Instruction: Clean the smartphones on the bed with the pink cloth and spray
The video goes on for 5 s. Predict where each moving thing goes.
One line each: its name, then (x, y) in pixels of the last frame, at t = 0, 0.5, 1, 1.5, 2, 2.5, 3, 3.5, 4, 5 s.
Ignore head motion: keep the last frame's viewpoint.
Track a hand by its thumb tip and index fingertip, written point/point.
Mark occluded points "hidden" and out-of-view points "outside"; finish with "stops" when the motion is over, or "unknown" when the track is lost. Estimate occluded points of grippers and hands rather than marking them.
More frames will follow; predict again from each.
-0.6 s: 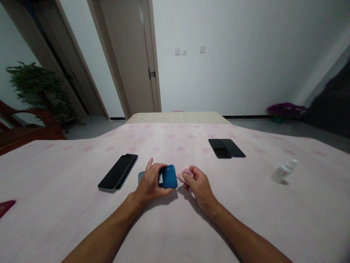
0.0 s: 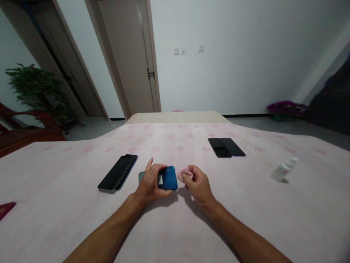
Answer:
blue smartphone: (159, 178) (159, 179) (159, 179) (159, 179) (160, 180) (160, 180) (160, 179) (160, 181) (170, 191) (175, 190)
pink cloth: (184, 174) (185, 176) (185, 176) (185, 176) (185, 176) (185, 175) (185, 175) (185, 178) (193, 168) (186, 178)
left hand: (171, 187)/(167, 167) (172, 188)/(167, 168) (171, 188)/(168, 168) (172, 188)/(168, 168) (172, 189)/(168, 169) (172, 190)/(168, 169) (171, 190)/(166, 168) (172, 193)/(169, 169) (177, 207)/(184, 185) (176, 191)/(172, 162)
right hand: (181, 173)/(183, 176) (180, 175)/(184, 176) (181, 175)/(184, 176) (180, 177)/(183, 177) (180, 177)/(184, 177) (181, 176)/(184, 175) (180, 176)/(185, 177) (180, 178)/(185, 179) (188, 167)/(192, 169) (181, 178)/(183, 178)

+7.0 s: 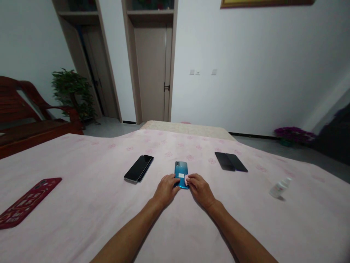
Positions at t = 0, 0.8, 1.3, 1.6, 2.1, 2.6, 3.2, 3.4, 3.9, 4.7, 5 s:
blue smartphone: (182, 175) (181, 175) (182, 174) (182, 175) (179, 170) (179, 173) (180, 174) (178, 173) (174, 172) (177, 175) (177, 175)
pink cloth: (187, 180) (177, 164) (185, 168) (186, 170) (179, 172) (183, 168) (189, 168) (189, 168) (180, 168) (178, 173) (182, 166)
left hand: (178, 187)/(180, 180) (178, 188)/(180, 181) (187, 191)/(180, 180) (185, 188)/(180, 175) (172, 180)/(173, 180) (173, 183)/(175, 183) (172, 183)/(176, 184) (170, 177)/(174, 176) (164, 171)/(165, 170) (174, 188)/(172, 177) (174, 188)/(171, 177)
right hand: (188, 181)/(184, 181) (178, 165)/(176, 169) (187, 168)/(184, 170) (187, 169)/(184, 172) (182, 173)/(177, 172) (187, 168)/(182, 166) (189, 165)/(187, 167) (188, 165)/(187, 167) (182, 170)/(179, 170) (181, 173)/(178, 176) (184, 167)/(180, 167)

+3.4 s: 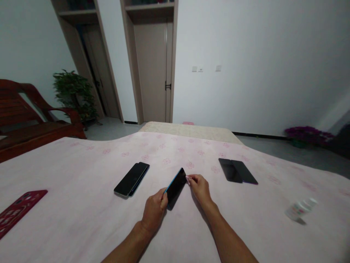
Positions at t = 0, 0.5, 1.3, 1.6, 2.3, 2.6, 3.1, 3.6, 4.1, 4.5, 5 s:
pink cloth: (188, 180) (177, 182) (176, 187) (180, 177) (174, 176) (176, 189) (177, 194) (171, 186) (170, 189) (167, 186) (173, 181)
left hand: (165, 193)/(171, 190) (159, 184)/(161, 181) (170, 205)/(169, 190) (170, 204)/(168, 190) (171, 203)/(170, 192) (172, 203)/(170, 193) (171, 202)/(171, 193) (170, 201)/(168, 194) (168, 186)/(171, 185) (167, 187)/(163, 182) (162, 182)/(164, 178)
right hand: (188, 176)/(186, 178) (180, 184)/(176, 184) (179, 187)/(176, 190) (183, 178)/(178, 179) (176, 178)/(172, 180) (180, 187)/(175, 192) (182, 194)/(176, 197) (174, 186)/(169, 189) (172, 187)/(171, 188) (171, 185)/(172, 186) (175, 184)/(178, 186)

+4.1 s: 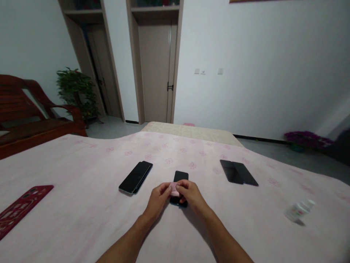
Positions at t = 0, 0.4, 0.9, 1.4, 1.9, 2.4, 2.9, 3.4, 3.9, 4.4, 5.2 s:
pink cloth: (174, 188) (171, 185) (177, 180) (179, 180) (169, 184) (176, 189) (173, 186) (170, 188) (184, 190) (176, 188) (182, 186)
left hand: (172, 185)/(174, 184) (172, 185)/(167, 180) (167, 180)/(168, 177) (165, 181)/(163, 177) (170, 182)/(173, 176) (174, 185)/(179, 180) (163, 178)/(168, 178) (158, 173)/(161, 168) (166, 176)/(166, 177) (173, 180)/(177, 180) (172, 181)/(170, 181)
right hand: (176, 186)/(175, 187) (175, 184)/(175, 185) (179, 183)/(182, 185) (182, 180)/(181, 179) (177, 188)/(173, 188) (177, 184)/(181, 179) (185, 180)/(181, 180) (180, 181)/(181, 189) (183, 179)/(181, 186) (174, 203)/(172, 205) (183, 178)/(184, 183)

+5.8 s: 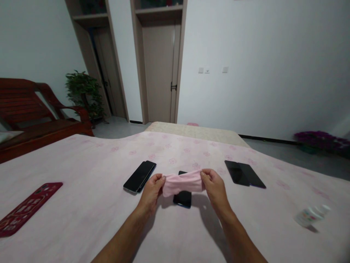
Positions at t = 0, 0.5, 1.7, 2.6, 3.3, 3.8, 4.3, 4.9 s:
pink cloth: (183, 183) (185, 178) (185, 184) (183, 191) (184, 189) (184, 188) (181, 185) (191, 178)
left hand: (168, 177)/(166, 178) (169, 177)/(170, 172) (171, 180)/(169, 182) (178, 182)/(181, 181) (177, 179)/(183, 184) (177, 183)/(177, 181) (177, 183)/(172, 174) (174, 188)/(173, 182)
right hand: (200, 171)/(199, 172) (203, 176)/(199, 171) (199, 172)/(200, 175) (191, 182)/(190, 189) (190, 176)/(191, 184) (189, 187)/(188, 187) (192, 177)/(186, 170) (195, 182)/(190, 177)

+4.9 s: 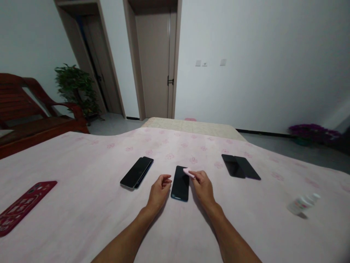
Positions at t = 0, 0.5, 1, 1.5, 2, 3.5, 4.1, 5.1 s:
pink cloth: (189, 172) (182, 181) (183, 182) (183, 182) (183, 176) (184, 195) (180, 193) (185, 183)
left hand: (172, 182)/(171, 177) (171, 187)/(174, 184) (172, 188)/(176, 187) (171, 188)/(175, 187) (171, 188)/(176, 187) (176, 199)/(177, 184) (176, 196)/(177, 186) (182, 195)/(180, 184)
right hand: (192, 176)/(188, 172) (187, 188)/(179, 183) (189, 187)/(182, 185) (183, 183)/(184, 186) (184, 176)/(184, 176) (184, 191)/(183, 194) (181, 189)/(180, 192) (187, 181)/(185, 182)

